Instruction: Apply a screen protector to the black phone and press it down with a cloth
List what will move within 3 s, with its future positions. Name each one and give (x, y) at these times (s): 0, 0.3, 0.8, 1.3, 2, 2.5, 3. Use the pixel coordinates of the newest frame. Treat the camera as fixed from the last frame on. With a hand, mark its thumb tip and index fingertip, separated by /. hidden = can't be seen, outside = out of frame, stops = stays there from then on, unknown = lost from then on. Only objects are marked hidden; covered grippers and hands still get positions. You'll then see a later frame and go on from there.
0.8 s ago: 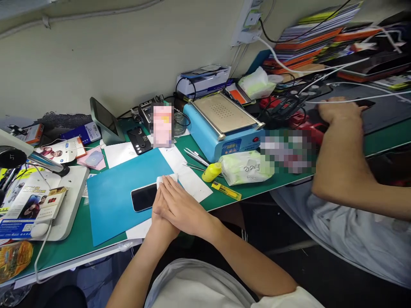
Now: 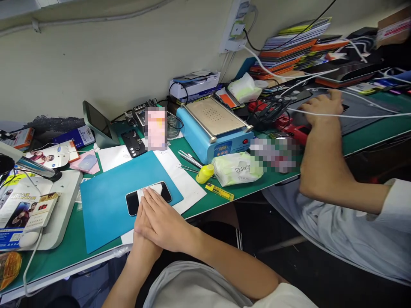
white folded cloth: (150, 193) (138, 198) (133, 195) (135, 202) (159, 196) (162, 189) (154, 203)
left hand: (162, 217)/(164, 195) (151, 219)/(156, 197) (149, 220)/(146, 197) (150, 224)/(146, 200) (174, 215)/(174, 196) unknown
right hand: (134, 228)/(139, 195) (123, 233)/(128, 199) (120, 232)/(124, 200) (121, 239)/(125, 205) (147, 222)/(149, 195) (154, 220)/(154, 194) (142, 229)/(143, 201)

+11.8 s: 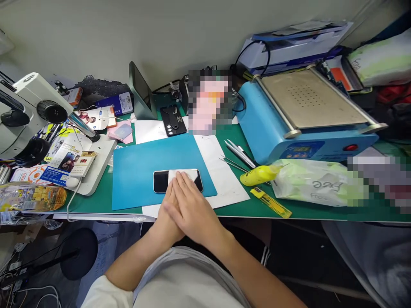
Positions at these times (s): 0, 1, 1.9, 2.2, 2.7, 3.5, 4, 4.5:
white folded cloth: (182, 178) (173, 172) (191, 172) (191, 172) (184, 171) (166, 175) stops
left hand: (194, 202)/(193, 178) (188, 194)/(189, 174) (216, 202)/(203, 174) (216, 203)/(203, 174) (207, 199)/(194, 173) (182, 203)/(176, 178) (179, 203)/(173, 178) (182, 201)/(175, 176)
right hand: (164, 200)/(171, 175) (158, 195)/(162, 172) (176, 136)/(183, 127) stops

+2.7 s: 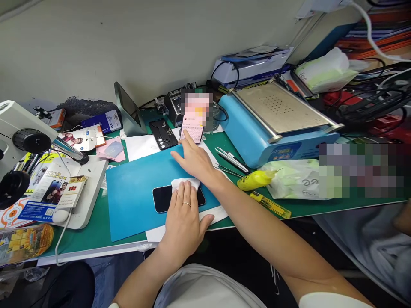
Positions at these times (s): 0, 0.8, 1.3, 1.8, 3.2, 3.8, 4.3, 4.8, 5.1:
white folded cloth: (185, 187) (167, 193) (166, 194) (168, 192) (183, 190) (183, 189) (195, 193) (191, 188) (191, 195)
left hand: (213, 214)/(195, 187) (189, 223)/(178, 196) (185, 222)/(175, 196) (188, 219)/(177, 193) (209, 221)/(192, 192) (209, 221)/(192, 191) unknown
right hand: (174, 152)/(178, 142) (173, 151)/(177, 140) (172, 152)/(176, 141) (172, 152)/(175, 142) (179, 147)/(187, 136) (174, 148)/(176, 137) (177, 223)/(181, 192) (176, 214)/(181, 186) (175, 216)/(180, 188)

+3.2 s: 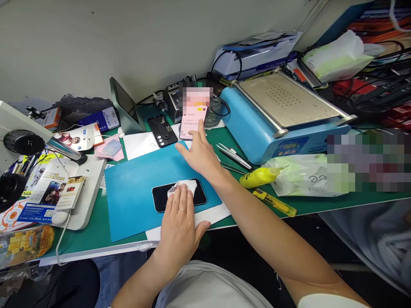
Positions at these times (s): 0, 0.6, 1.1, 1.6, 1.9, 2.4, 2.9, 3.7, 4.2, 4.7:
white folded cloth: (182, 188) (183, 188) (195, 192) (191, 187) (191, 193) (188, 186) (164, 194) (177, 197) (195, 185) (194, 194)
right hand: (178, 144)/(186, 133) (172, 145)/(175, 134) (177, 223)/(180, 191) (175, 214)/(181, 185) (174, 216)/(179, 187) (168, 215)/(176, 187) (142, 224)/(151, 191) (162, 222)/(165, 191) (179, 214)/(185, 185) (176, 219)/(181, 187)

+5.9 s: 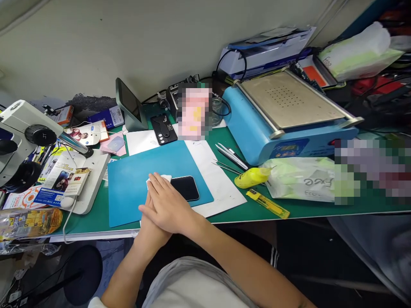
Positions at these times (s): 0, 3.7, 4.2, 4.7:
white folded cloth: (159, 183) (188, 184) (175, 189) (156, 188)
left hand: (177, 215)/(181, 193) (208, 213)/(212, 190) (190, 215)/(193, 192) (173, 214)/(173, 191)
right hand: (139, 212)/(147, 185) (173, 206)/(178, 182) (155, 210)/(162, 184) (137, 213)/(145, 185)

